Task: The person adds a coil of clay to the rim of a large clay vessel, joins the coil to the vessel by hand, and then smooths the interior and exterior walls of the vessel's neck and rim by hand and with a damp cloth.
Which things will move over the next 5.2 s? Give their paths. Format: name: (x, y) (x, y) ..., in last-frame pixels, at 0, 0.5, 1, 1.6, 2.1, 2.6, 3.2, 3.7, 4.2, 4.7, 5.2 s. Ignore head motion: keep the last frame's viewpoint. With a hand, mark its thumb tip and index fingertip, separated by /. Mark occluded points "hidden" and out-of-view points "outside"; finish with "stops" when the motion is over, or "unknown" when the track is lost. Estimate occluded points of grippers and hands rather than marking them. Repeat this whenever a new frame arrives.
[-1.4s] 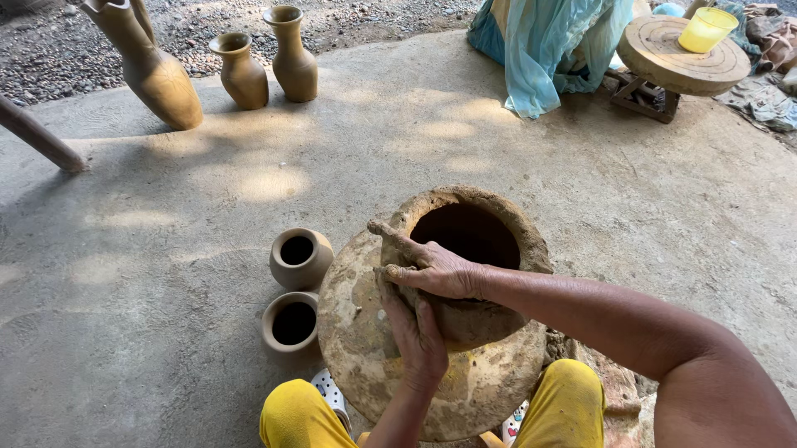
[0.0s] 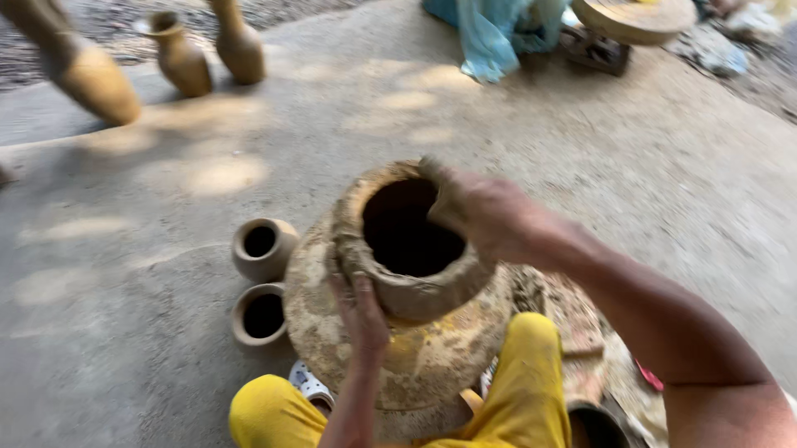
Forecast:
large wet clay vessel: (413, 241) (392, 237) (405, 241) (406, 244) (418, 244) (425, 241) (421, 247) (422, 251) (420, 248) stops
left hand: (360, 273)/(335, 251) (336, 272)/(305, 243) (347, 268)/(322, 239) (325, 265)/(314, 239) (343, 266)/(334, 243) (348, 265)/(337, 237) (321, 253)/(346, 234) (313, 255)/(343, 227) (349, 285)/(341, 260) (358, 290)/(328, 267) (347, 278)/(336, 253)
right hand: (437, 216)/(426, 164) (660, 249)/(676, 212) (611, 281)/(594, 277) (585, 218)/(588, 212) (366, 194)/(387, 196) (348, 209)/(376, 208) (363, 202)/(378, 216) (350, 243)/(369, 228) (353, 238)/(377, 226) (359, 183)/(371, 199) (354, 266)/(367, 249)

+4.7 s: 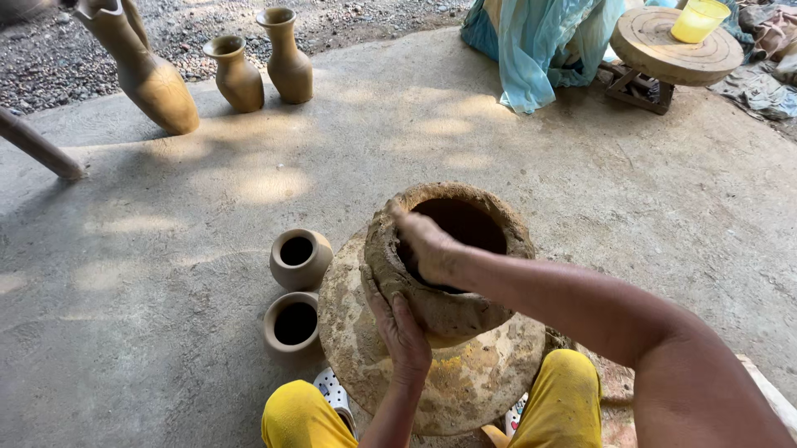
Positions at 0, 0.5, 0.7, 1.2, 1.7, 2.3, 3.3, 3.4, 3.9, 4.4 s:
large wet clay vessel: (450, 261) (450, 261) (447, 261) (443, 262) (442, 256) (441, 253) (442, 252) (443, 253) (439, 253) (439, 248)
left hand: (395, 297)/(365, 273) (383, 285)/(372, 261) (386, 309)/(347, 294) (392, 299)/(364, 269) (427, 321)/(373, 292) (426, 311)/(367, 295) (411, 299)/(365, 267) (402, 297)/(364, 260) (333, 303)/(285, 304) (336, 321)/(305, 330)
right hand: (401, 195)/(408, 211) (393, 273)/(402, 260) (404, 225)/(411, 239) (387, 257)/(397, 248) (390, 210)/(396, 218) (394, 229)/(383, 230) (397, 235)/(397, 243) (407, 240)/(397, 248) (525, 170)/(521, 167) (528, 224)/(529, 220)

